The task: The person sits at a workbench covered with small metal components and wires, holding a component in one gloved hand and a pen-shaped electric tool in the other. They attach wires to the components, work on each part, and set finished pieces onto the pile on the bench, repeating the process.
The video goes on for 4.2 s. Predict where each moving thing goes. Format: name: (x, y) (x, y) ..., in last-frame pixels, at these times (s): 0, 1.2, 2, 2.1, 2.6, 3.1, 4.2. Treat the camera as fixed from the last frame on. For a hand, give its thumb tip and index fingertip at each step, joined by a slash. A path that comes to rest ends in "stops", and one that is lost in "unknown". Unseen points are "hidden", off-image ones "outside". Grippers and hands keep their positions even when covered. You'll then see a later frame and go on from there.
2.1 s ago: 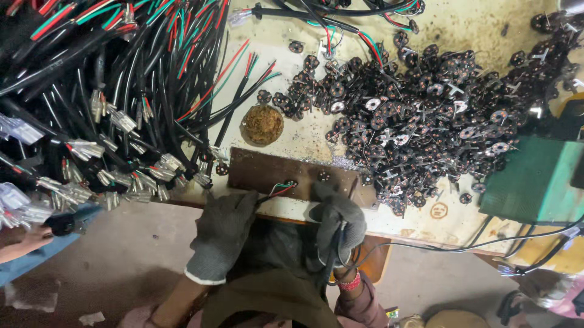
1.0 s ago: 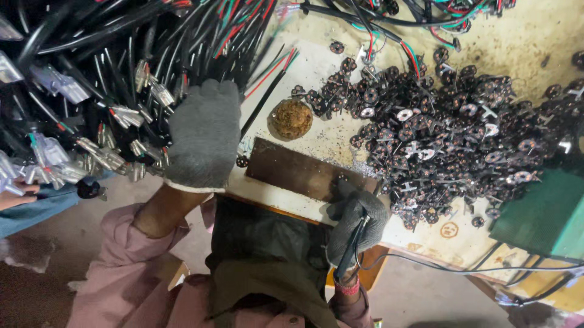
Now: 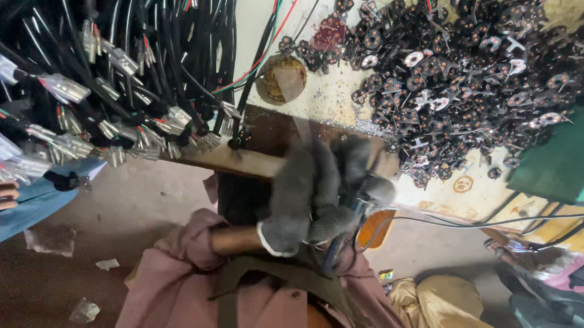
soldering iron with blue handle: (350, 214) (360, 227) (378, 222) (375, 217) (374, 191) (362, 194) (360, 207)
black cable with red and green wires: (306, 132) (265, 101) (199, 73) (311, 140) (325, 172) (317, 173) (313, 172)
left hand: (293, 146)/(313, 153) (275, 133)/(286, 126) (220, 109)/(259, 110) (310, 138)/(330, 144) (319, 182)/(317, 173) (307, 177)/(311, 163) (303, 173)/(304, 168)
right hand: (342, 198)/(379, 185) (322, 198)/(337, 186) (368, 220)/(387, 193) (370, 220)/(390, 192) (344, 163)/(349, 162) (336, 178)/(363, 166) (319, 185)/(344, 169)

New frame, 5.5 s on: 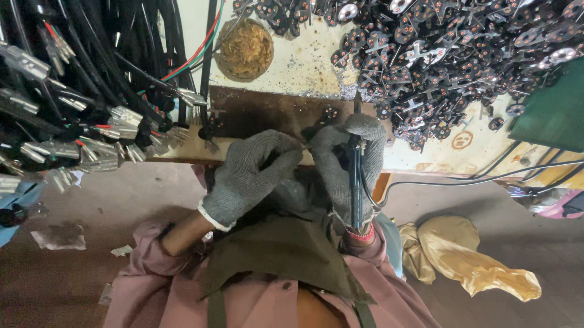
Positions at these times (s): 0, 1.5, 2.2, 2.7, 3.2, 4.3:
soldering iron with blue handle: (356, 162) (346, 154) (341, 165) (337, 163) (346, 184) (338, 179)
black cable with red and green wires: (302, 147) (222, 73) (285, 134) hidden hidden hidden
small round black component: (329, 114) (323, 115) (302, 121) (299, 130) (306, 119) (306, 119)
left hand: (294, 157)/(292, 150) (231, 70)/(225, 72) (290, 140)/(286, 130) (293, 144)/(290, 135) (297, 134)/(295, 127) (301, 134)/(300, 127)
right hand: (317, 146)/(343, 126) (317, 127)/(343, 122) (317, 146)/(326, 124) (324, 149)/(323, 130) (328, 169)/(335, 162) (319, 170)/(325, 156)

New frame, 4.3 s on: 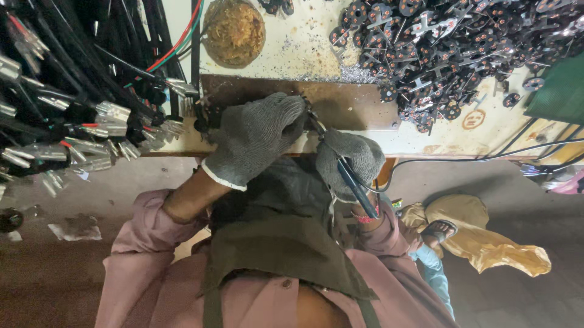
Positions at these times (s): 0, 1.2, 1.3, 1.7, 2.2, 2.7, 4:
soldering iron with blue handle: (341, 164) (337, 169) (336, 168) (335, 166) (358, 164) (380, 193) (343, 157)
small round black component: (305, 103) (305, 103) (305, 103) (305, 103) (305, 103) (297, 109) (292, 112)
left hand: (301, 119)/(299, 112) (297, 120)/(294, 118) (298, 120)/(295, 116) (298, 118)/(295, 116) (298, 120)/(298, 113) (294, 121)/(289, 121) (285, 142)/(287, 129)
right hand: (321, 155)/(327, 141) (315, 152)/(326, 145) (315, 156)/(326, 146) (313, 157)/(325, 143) (345, 141)/(349, 135) (344, 133)/(350, 127) (300, 141)/(316, 132)

